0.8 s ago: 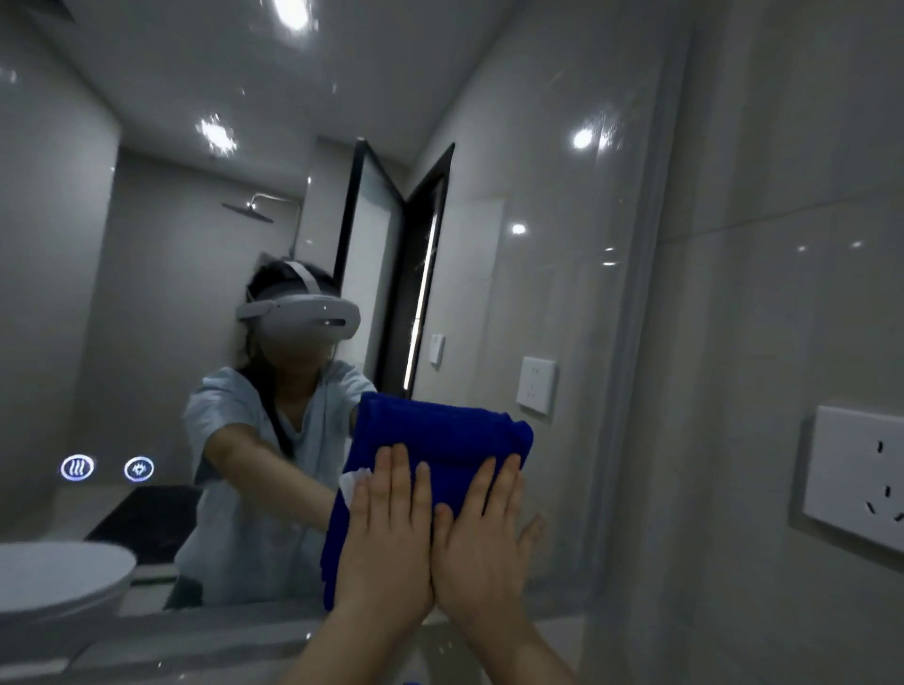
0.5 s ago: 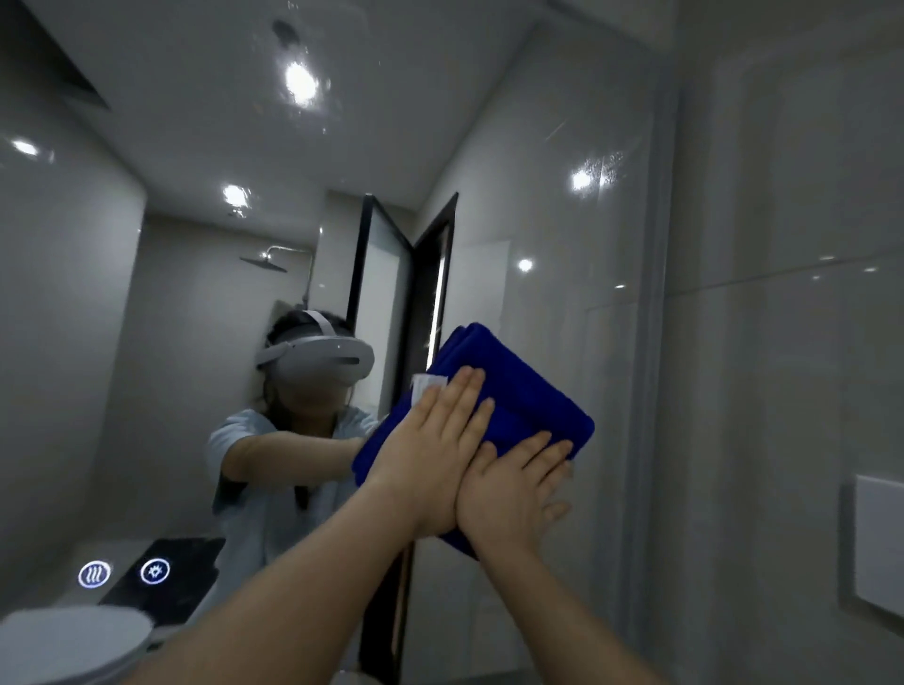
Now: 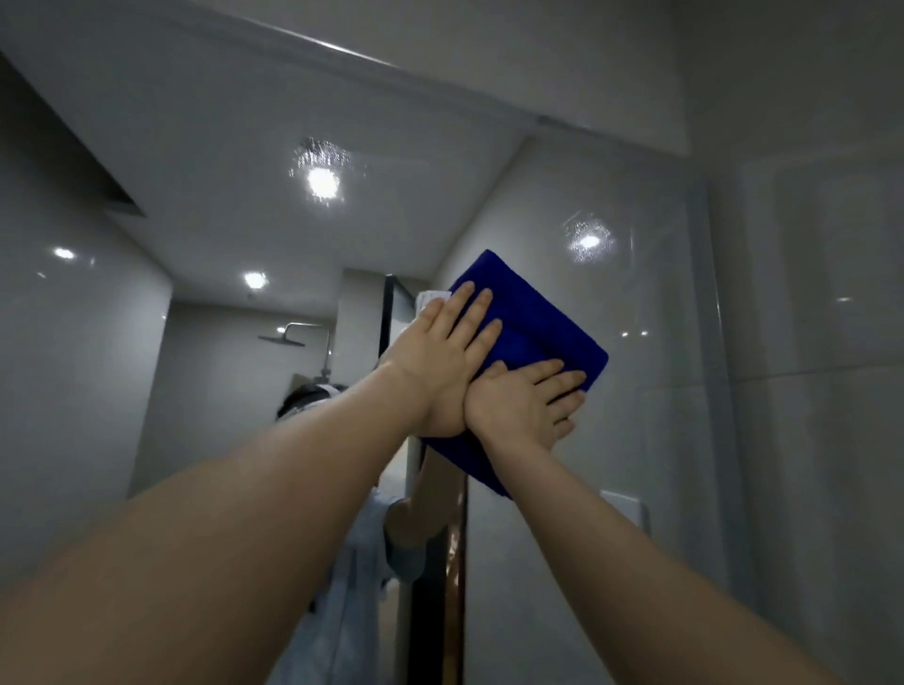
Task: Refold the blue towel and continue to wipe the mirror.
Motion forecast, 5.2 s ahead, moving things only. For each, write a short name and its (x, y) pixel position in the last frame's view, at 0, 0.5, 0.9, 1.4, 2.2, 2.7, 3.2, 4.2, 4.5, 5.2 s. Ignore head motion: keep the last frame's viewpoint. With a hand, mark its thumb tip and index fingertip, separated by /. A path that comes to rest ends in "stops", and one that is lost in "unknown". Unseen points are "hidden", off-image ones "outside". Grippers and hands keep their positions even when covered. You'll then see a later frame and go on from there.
folded blue towel: (501, 370) (175, 199) outside outside outside outside outside hidden hidden hidden
left hand: (486, 382)/(500, 305) (188, 219)/(129, 127) outside outside outside outside unknown
right hand: (503, 364)/(565, 360) (183, 180)/(242, 132) outside outside outside outside unknown

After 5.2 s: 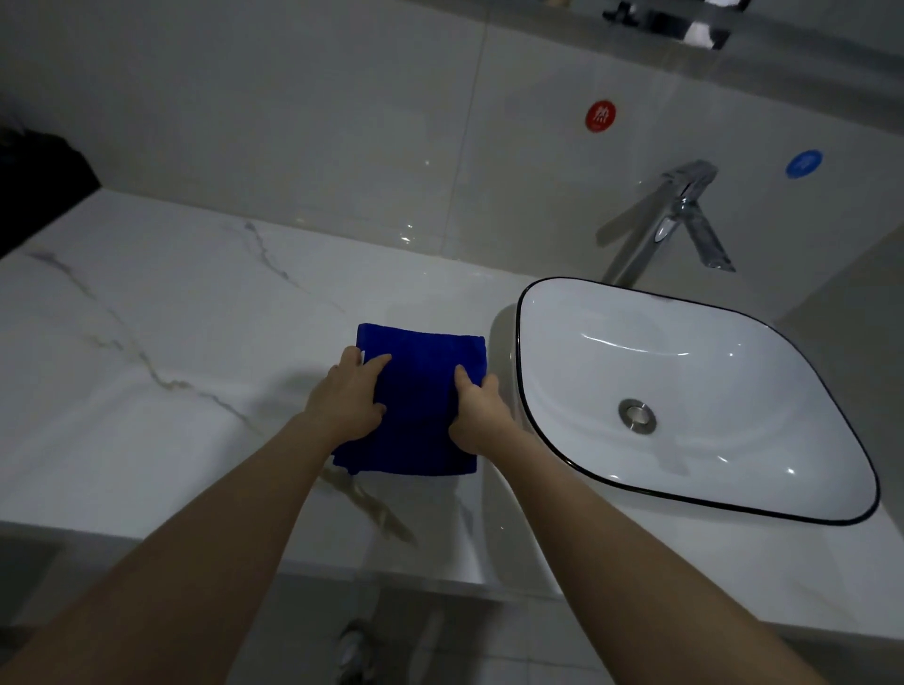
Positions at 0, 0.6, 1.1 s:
folded blue towel: (417, 401) (408, 439) (406, 440)
left hand: (384, 400)/(384, 345) (378, 438)/(378, 387) (372, 437)/(367, 390)
right hand: (451, 421)/(462, 359) (441, 459)/(446, 408) (449, 459)/(458, 416)

